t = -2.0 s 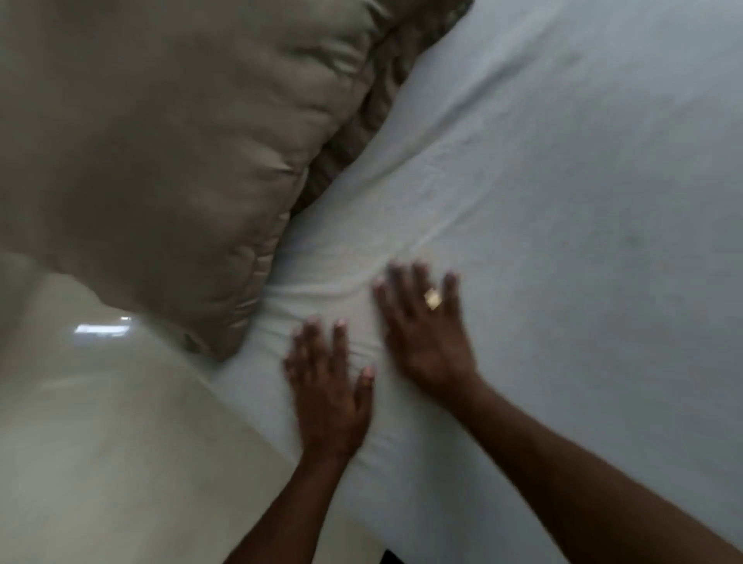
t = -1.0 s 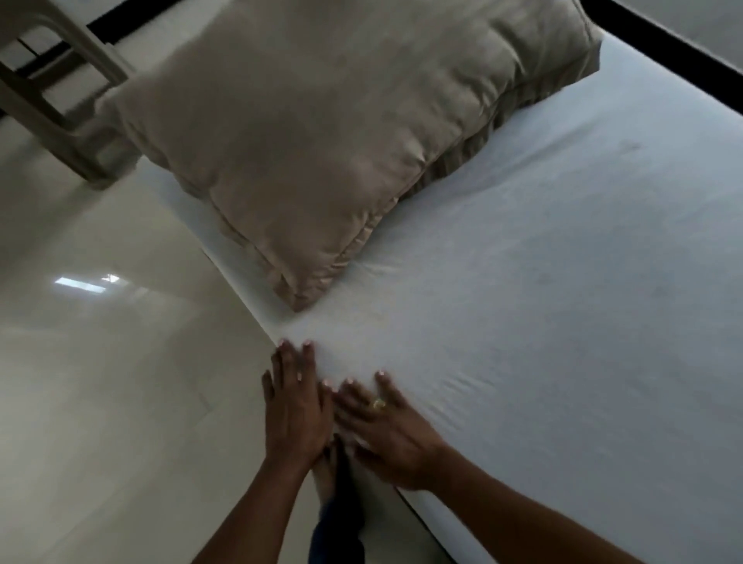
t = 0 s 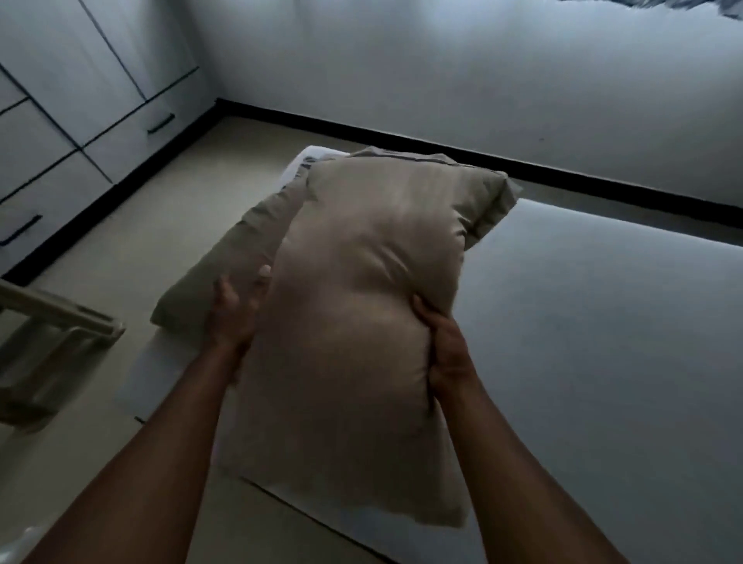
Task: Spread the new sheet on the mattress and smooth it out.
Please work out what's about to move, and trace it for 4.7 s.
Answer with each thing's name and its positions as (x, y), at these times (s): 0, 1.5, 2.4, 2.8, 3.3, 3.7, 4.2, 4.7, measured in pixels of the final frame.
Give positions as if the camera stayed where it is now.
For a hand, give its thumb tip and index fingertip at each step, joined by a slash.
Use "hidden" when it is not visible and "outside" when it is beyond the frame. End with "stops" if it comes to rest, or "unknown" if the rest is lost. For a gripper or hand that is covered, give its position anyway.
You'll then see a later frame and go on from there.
striped beige pillow: (360, 308) (448, 481) stops
wrinkled khaki pillow: (238, 262) (338, 275) (553, 313) stops
left hand: (272, 268)/(236, 281) (268, 227)/(267, 243) (323, 352)/(338, 326) (265, 277)/(270, 258) (294, 263)/(298, 244) (320, 203)/(328, 186) (334, 161)/(342, 154) (329, 168)/(335, 152)
right hand: (408, 301)/(402, 299) (373, 224)/(373, 229) (362, 339)/(383, 316) (270, 302)/(284, 283) (305, 293)/(323, 275) (398, 286)/(423, 290) (389, 230)/(411, 232) (370, 199)/(391, 196)

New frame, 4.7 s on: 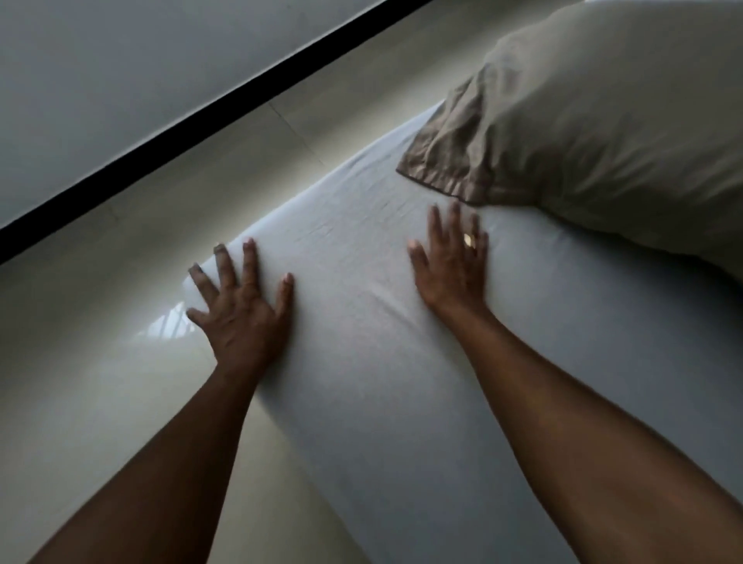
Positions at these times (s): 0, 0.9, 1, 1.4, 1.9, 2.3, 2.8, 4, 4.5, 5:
wrinkled khaki pillow: (633, 122) (633, 122) (633, 122) (633, 122) (633, 122) (633, 122) (633, 122) outside outside outside
left hand: (287, 279)/(247, 245) (360, 524)/(320, 433) (380, 537)/(327, 437) outside/(454, 548) outside outside outside outside outside outside
right hand: (413, 245)/(426, 207) (487, 457)/(505, 403) (468, 528)/(496, 470) outside outside outside outside outside outside outside

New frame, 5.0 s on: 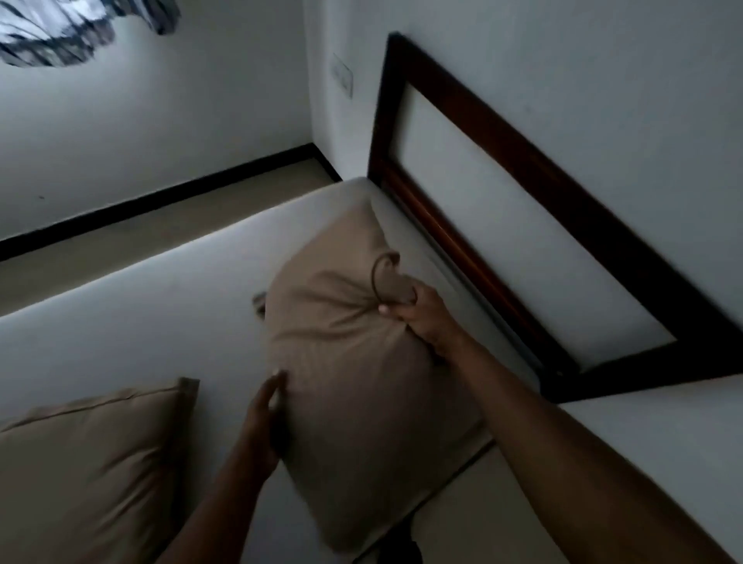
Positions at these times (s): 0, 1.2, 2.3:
striped beige pillow: (87, 488) outside (214, 412)
wrinkled khaki pillow: (360, 372) (408, 283) (408, 283)
left hand: (289, 372)/(299, 381) (216, 444)/(187, 429) (98, 421)/(120, 440)
right hand: (382, 316)/(387, 290) (334, 418)/(342, 401) (214, 369)/(235, 351)

